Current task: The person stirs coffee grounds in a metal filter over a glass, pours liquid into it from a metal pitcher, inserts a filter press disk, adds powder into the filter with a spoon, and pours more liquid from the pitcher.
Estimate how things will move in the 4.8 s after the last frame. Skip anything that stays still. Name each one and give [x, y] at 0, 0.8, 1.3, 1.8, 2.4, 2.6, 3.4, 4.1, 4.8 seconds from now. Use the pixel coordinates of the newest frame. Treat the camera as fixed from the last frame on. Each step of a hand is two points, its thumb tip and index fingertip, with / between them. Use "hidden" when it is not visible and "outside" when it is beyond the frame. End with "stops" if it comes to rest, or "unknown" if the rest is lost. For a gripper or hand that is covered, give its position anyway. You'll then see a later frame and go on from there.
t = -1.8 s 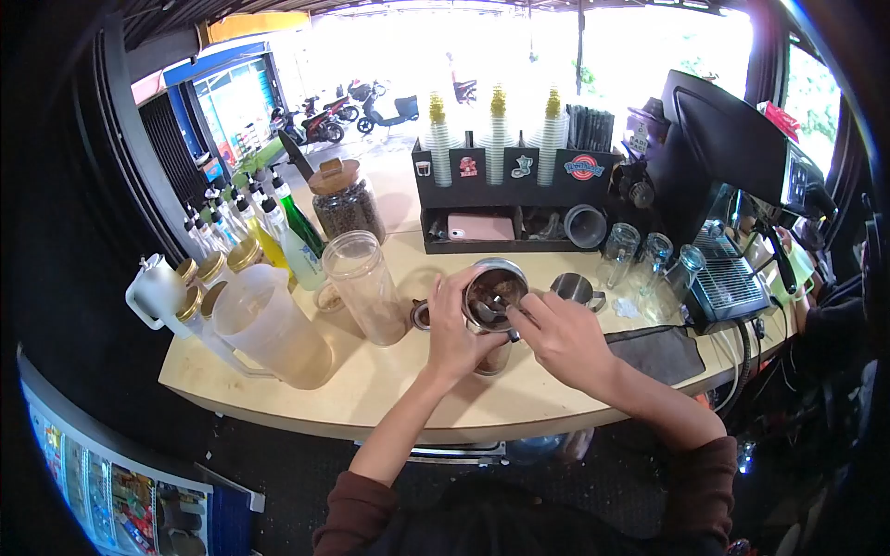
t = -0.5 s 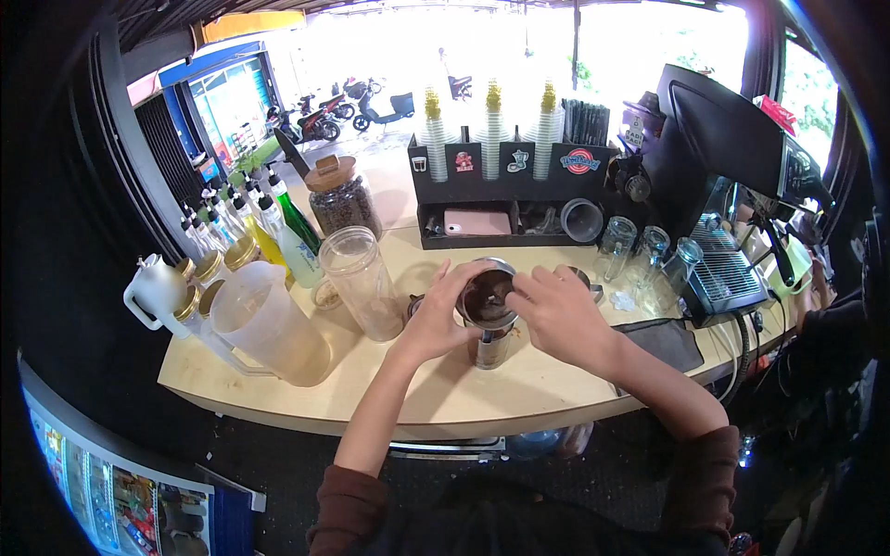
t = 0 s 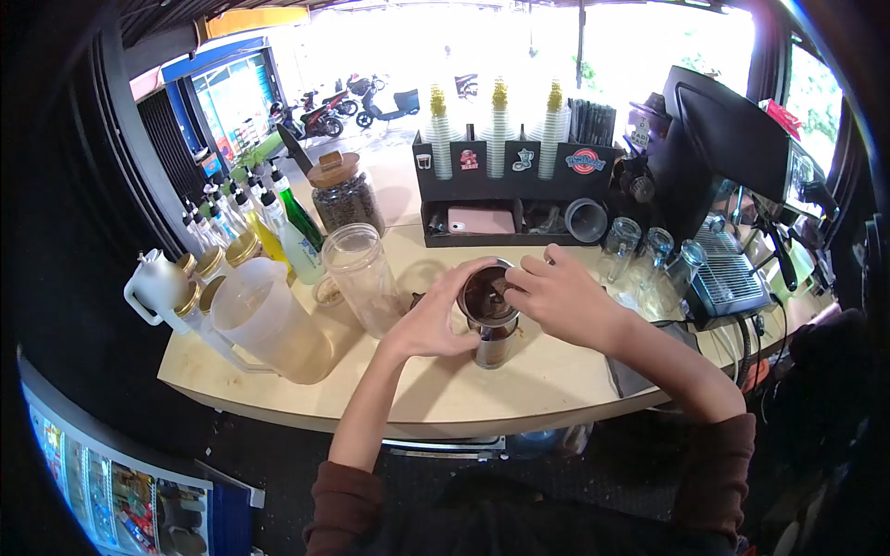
metal spoon: [501, 295] [498, 302] [497, 299] [502, 292] [505, 294] [505, 293] [510, 294] [518, 294] [488, 276]
left hand: [482, 337]/[495, 262] [496, 329]/[502, 262] [490, 330]/[494, 265] [507, 322]/[472, 267] [517, 314]/[474, 265] [519, 315]/[476, 265] [508, 325]/[477, 265] [506, 335]/[479, 273] [490, 286]/[484, 283]
right hand: [528, 302]/[525, 296] [525, 300]/[526, 299] [525, 305]/[522, 298] [527, 307]/[521, 295] [527, 322]/[528, 313] [524, 325]/[524, 314] [536, 307]/[531, 297] [530, 294]/[532, 280] [599, 277]/[600, 271]

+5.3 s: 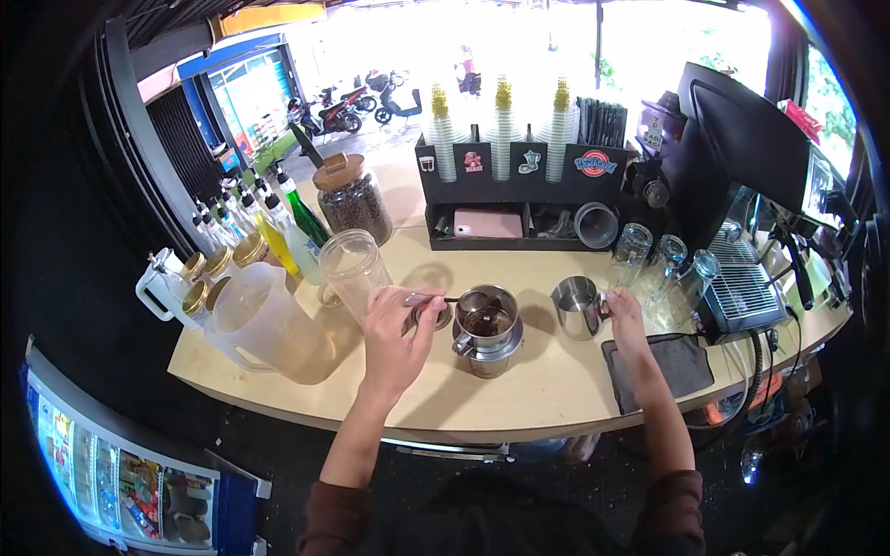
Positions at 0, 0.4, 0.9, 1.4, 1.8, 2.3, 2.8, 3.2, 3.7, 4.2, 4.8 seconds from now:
metal spoon: [445, 299] [441, 305] [443, 304] [442, 306] [440, 306] [440, 304] [404, 299] [396, 305] [401, 307] [415, 309] [434, 308]
small metal pitcher: [577, 306] [563, 278] [512, 266] [503, 269] [513, 271] [520, 271] [509, 267] [500, 266] [528, 264] [551, 272] [563, 322]
left hand: [436, 301]/[436, 299] [425, 303]/[428, 302] [427, 302]/[432, 299] [427, 303]/[431, 299] [423, 303]/[428, 301] [421, 302]/[426, 299] [385, 301]/[390, 295] [374, 308]/[378, 301] [381, 309]/[386, 302] [394, 310]/[399, 303] [417, 312]/[424, 305]
right hand: [607, 292]/[607, 301] [595, 255]/[606, 258] [539, 239]/[562, 236] [526, 242]/[551, 238] [532, 248]/[559, 241] [538, 245]/[565, 242] [528, 243]/[556, 235] [519, 240]/[545, 235] [544, 238]/[571, 235] [574, 240]/[590, 246] [590, 306]/[596, 313]

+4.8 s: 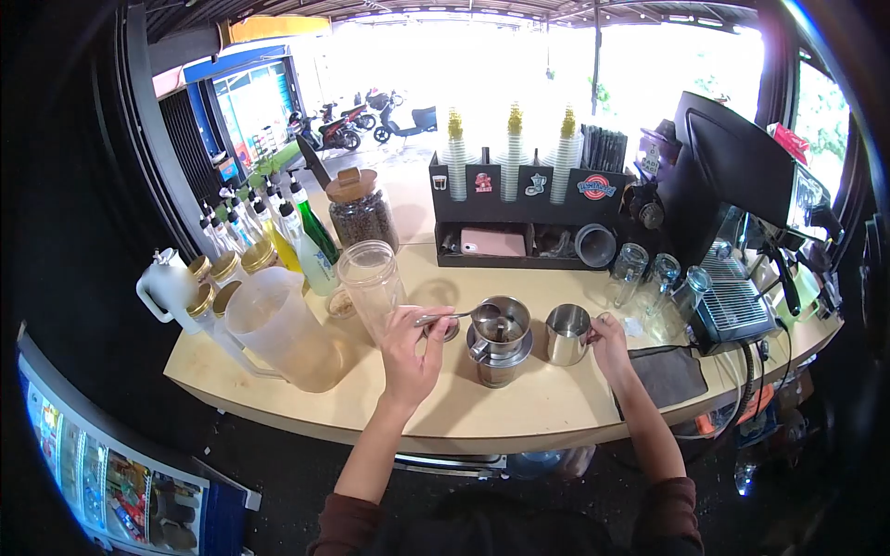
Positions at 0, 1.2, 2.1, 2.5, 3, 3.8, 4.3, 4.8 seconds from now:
metal coffee filter: [499, 329] [501, 323] [493, 303] [492, 300] [491, 308] [491, 302] stops
metal spoon: [456, 314] [521, 329] [518, 334] [515, 327] [513, 326] [513, 315] [516, 310] [565, 302]
left hand: [441, 317]/[446, 311] [477, 338]/[482, 352] [472, 334]/[469, 337] [472, 334]/[469, 333] [458, 322]/[458, 322] [453, 322]/[459, 328] [463, 328]/[466, 329] [457, 318]/[460, 319]
right hand: [591, 319]/[597, 325] [528, 339]/[522, 324] [523, 350]/[519, 341] [526, 340]/[522, 334] [529, 334]/[519, 330] [521, 317]/[512, 313] [531, 306]/[520, 303] [601, 300]/[590, 306]

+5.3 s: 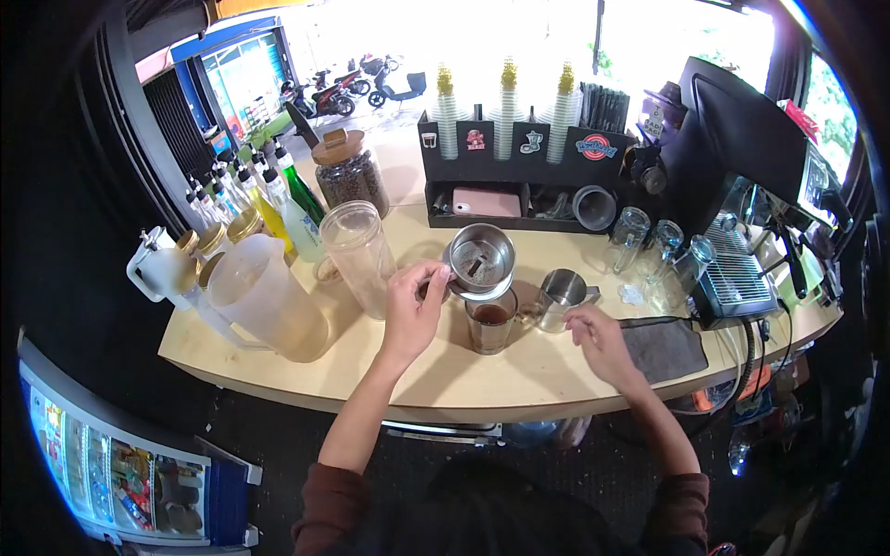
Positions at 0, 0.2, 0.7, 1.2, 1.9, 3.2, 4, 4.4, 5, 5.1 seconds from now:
metal coffee filter: [480, 260] [481, 259] [486, 260] [490, 270] [484, 277] [496, 276] [484, 266] [482, 260] [486, 275] [485, 278]
metal spoon: [549, 320] [538, 325] [535, 346] stops
small metal pitcher: [562, 299] [562, 299] [562, 299] [561, 303] [567, 253] [537, 218] [566, 235] [584, 293] [571, 306] [571, 305]
left hand: [446, 269]/[449, 278] [444, 267]/[449, 276] [450, 273]/[453, 281] [458, 290]/[454, 289] [452, 291]/[451, 292] [456, 283]/[464, 292] [449, 280]/[451, 285] [441, 270]/[447, 272] [447, 282]/[452, 286] [448, 285]/[453, 286]
right hand: [574, 324]/[567, 319] [558, 343]/[549, 336] [558, 353]/[551, 336] [589, 304]/[589, 307] [594, 232]/[610, 233] [545, 198]/[574, 194] [586, 209]/[600, 210] [611, 267]/[615, 276] [597, 291]/[594, 302] [597, 291]/[591, 300]

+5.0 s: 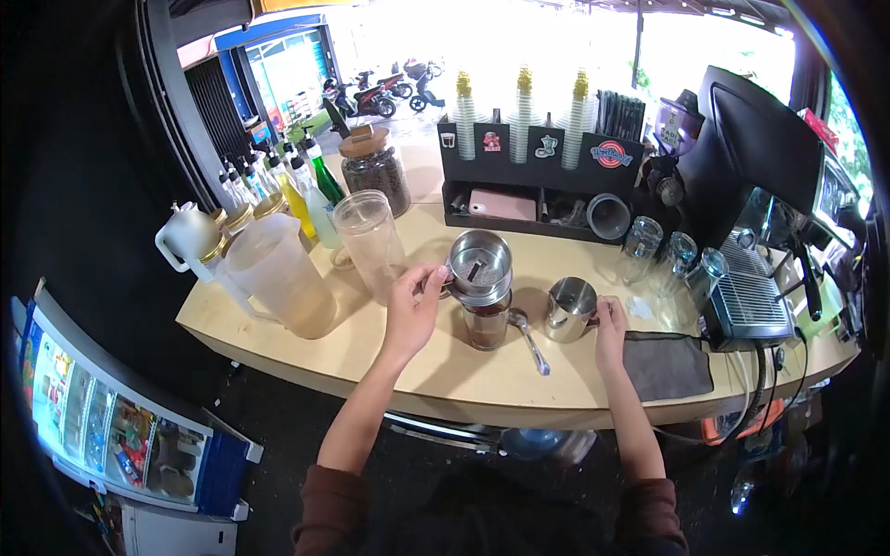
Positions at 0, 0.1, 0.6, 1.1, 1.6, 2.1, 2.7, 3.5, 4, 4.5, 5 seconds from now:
metal coffee filter: [480, 265] [478, 268] [481, 271] [490, 276] [488, 279] [487, 286] stops
tall clear plastic jar: [371, 246] [371, 246] [371, 246] [371, 246] [371, 246] [382, 242] [392, 269] [396, 272] [397, 268] [379, 259] [362, 264]
white plastic spoon: hidden hidden hidden hidden hidden hidden hidden hidden hidden [353, 257] [359, 225]
left hand: [440, 268]/[448, 273] [441, 271]/[448, 274] [446, 274]/[449, 279] [451, 291]/[456, 294] [439, 293]/[441, 280] [397, 286]/[358, 256] [385, 310]/[348, 260] [385, 314]/[351, 259] [386, 312]/[351, 258] [369, 312]/[335, 258] [372, 319]/[338, 269]
right hand: [601, 297]/[596, 308] [600, 297]/[594, 306] [609, 299]/[602, 302] [615, 298]/[606, 302] [609, 300]/[601, 303] [479, 238]/[480, 213] [363, 279]/[371, 277] [376, 293]/[369, 287] [379, 290]/[381, 278] [366, 258]/[368, 254] [378, 226]/[381, 221]

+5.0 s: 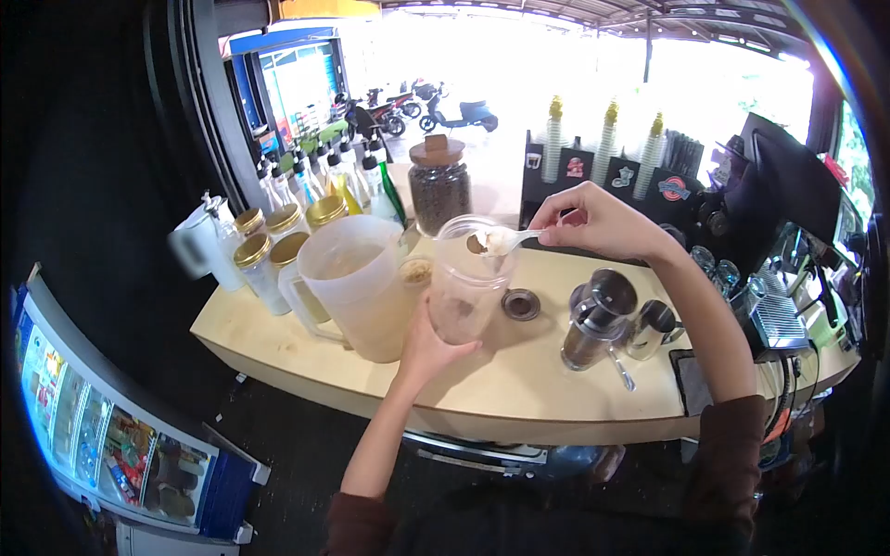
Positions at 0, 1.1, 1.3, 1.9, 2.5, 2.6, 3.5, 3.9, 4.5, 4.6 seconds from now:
white plastic spoon: [515, 238] [655, 281] [652, 276] [635, 274] [631, 272] [632, 274] [497, 249] hidden hidden hidden
left hand: [478, 341]/[438, 285] [501, 329]/[454, 282] [500, 330]/[453, 283] [498, 330]/[451, 285] [500, 329]/[454, 283] [500, 330]/[454, 284] [505, 328]/[454, 286] [530, 346]/[490, 314] [617, 329]/[588, 276] [612, 335]/[587, 282]
right hand: [543, 242]/[537, 236] [673, 295]/[665, 281] [670, 289]/[661, 276] [654, 286]/[641, 272] [660, 298]/[641, 272] [661, 300]/[641, 275] [526, 245]/[503, 234] [655, 265]/[651, 249] [672, 326]/[670, 332] [671, 328]/[672, 335]

